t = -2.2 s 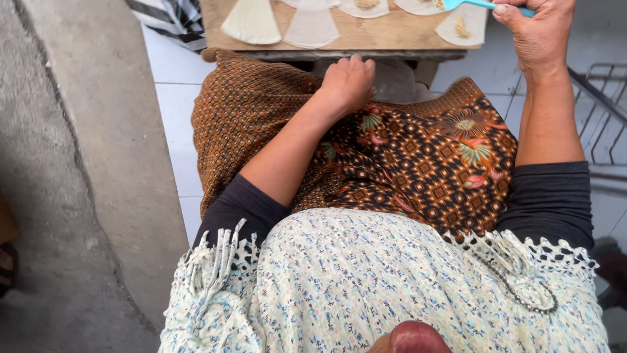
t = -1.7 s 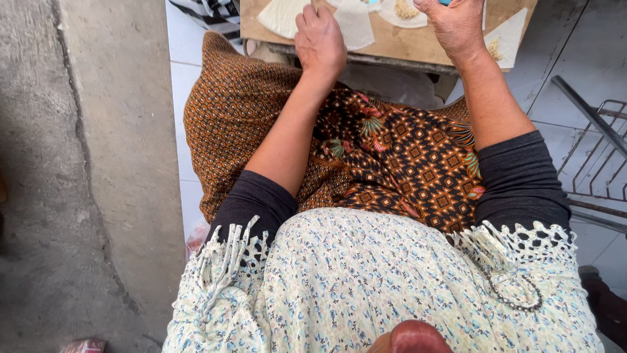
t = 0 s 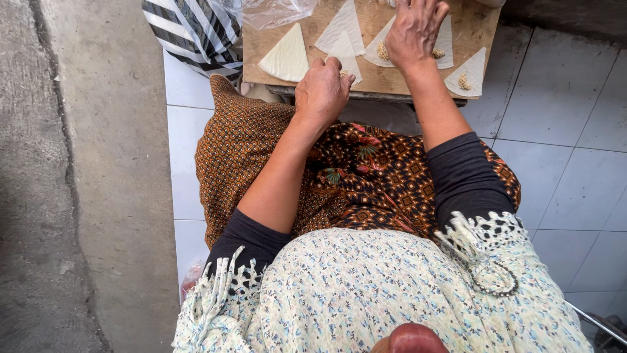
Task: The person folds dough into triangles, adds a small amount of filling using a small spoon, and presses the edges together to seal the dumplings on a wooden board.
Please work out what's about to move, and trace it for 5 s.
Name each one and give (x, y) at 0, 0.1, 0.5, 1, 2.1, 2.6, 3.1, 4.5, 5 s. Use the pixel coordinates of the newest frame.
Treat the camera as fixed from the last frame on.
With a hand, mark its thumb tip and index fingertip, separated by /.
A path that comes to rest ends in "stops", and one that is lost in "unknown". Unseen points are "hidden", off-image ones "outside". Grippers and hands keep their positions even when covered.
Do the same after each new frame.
left hand: (352, 79)/(337, 70) (352, 78)/(335, 69) (354, 81)/(337, 73) (357, 85)/(341, 76) (362, 96)/(350, 80) (363, 100)/(351, 84) (364, 101)/(353, 84) (396, 56)/(389, 47) (393, 56)/(385, 52)

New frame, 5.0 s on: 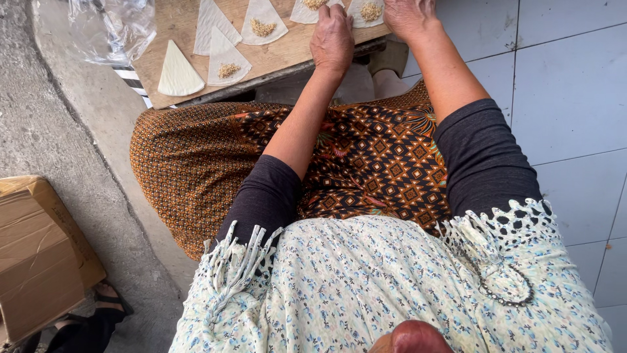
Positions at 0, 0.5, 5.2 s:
left hand: (350, 15)/(339, 15) (341, 19)/(335, 9) (348, 131)/(341, 121)

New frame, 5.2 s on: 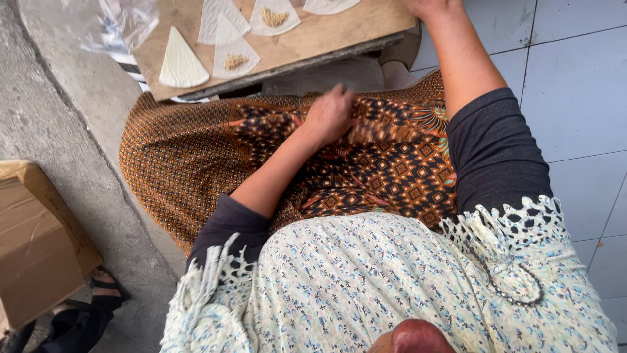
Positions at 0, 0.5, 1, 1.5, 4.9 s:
triangular dough wrapper with filling: (330, 4) (330, 4) (330, 4) outside hidden
left hand: (354, 115)/(347, 105) (323, 116)/(318, 118) outside outside unknown

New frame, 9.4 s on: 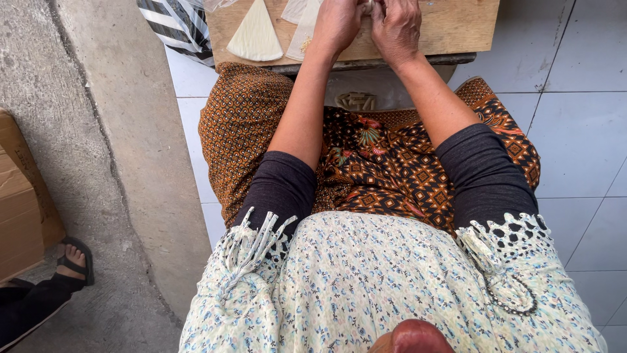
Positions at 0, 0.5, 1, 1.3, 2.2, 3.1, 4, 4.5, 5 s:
triangular dough wrapper with filling: (301, 38) (301, 38) (301, 38) (301, 38) (301, 38) (301, 38) (301, 38) (331, 44) (330, 48)
left hand: (361, 8)/(361, 2) (357, 12)/(353, 7) (355, 14)/(355, 12) (357, 18)/(356, 16) (359, 29)/outside (319, 50)/(321, 47) (319, 37)/(319, 33) (326, 31)/(325, 29) (332, 37)/(332, 32)
right hand: (376, 2)/outside (381, 18)/(373, 4) (371, 13)/(374, 12) (386, 15)/(378, 18) (376, 29)/outside unknown

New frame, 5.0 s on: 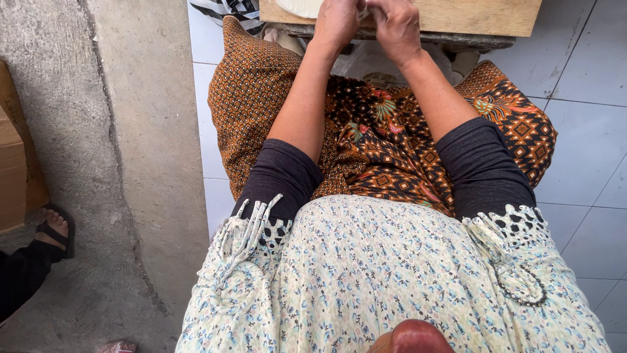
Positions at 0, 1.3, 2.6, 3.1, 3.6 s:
triangular dough wrapper with filling: (363, 12) (366, 4) (365, 9) (365, 9) (375, 18)
left hand: (357, 8)/(358, 3) (350, 2)/outside (348, 13)/(350, 11) (346, 22)/(352, 16) (353, 19)/(358, 18)
right hand: (373, 7)/(369, 6) (389, 10)/outside (373, 11)/(375, 15) (382, 21)/(376, 20) (380, 20)/(381, 21)

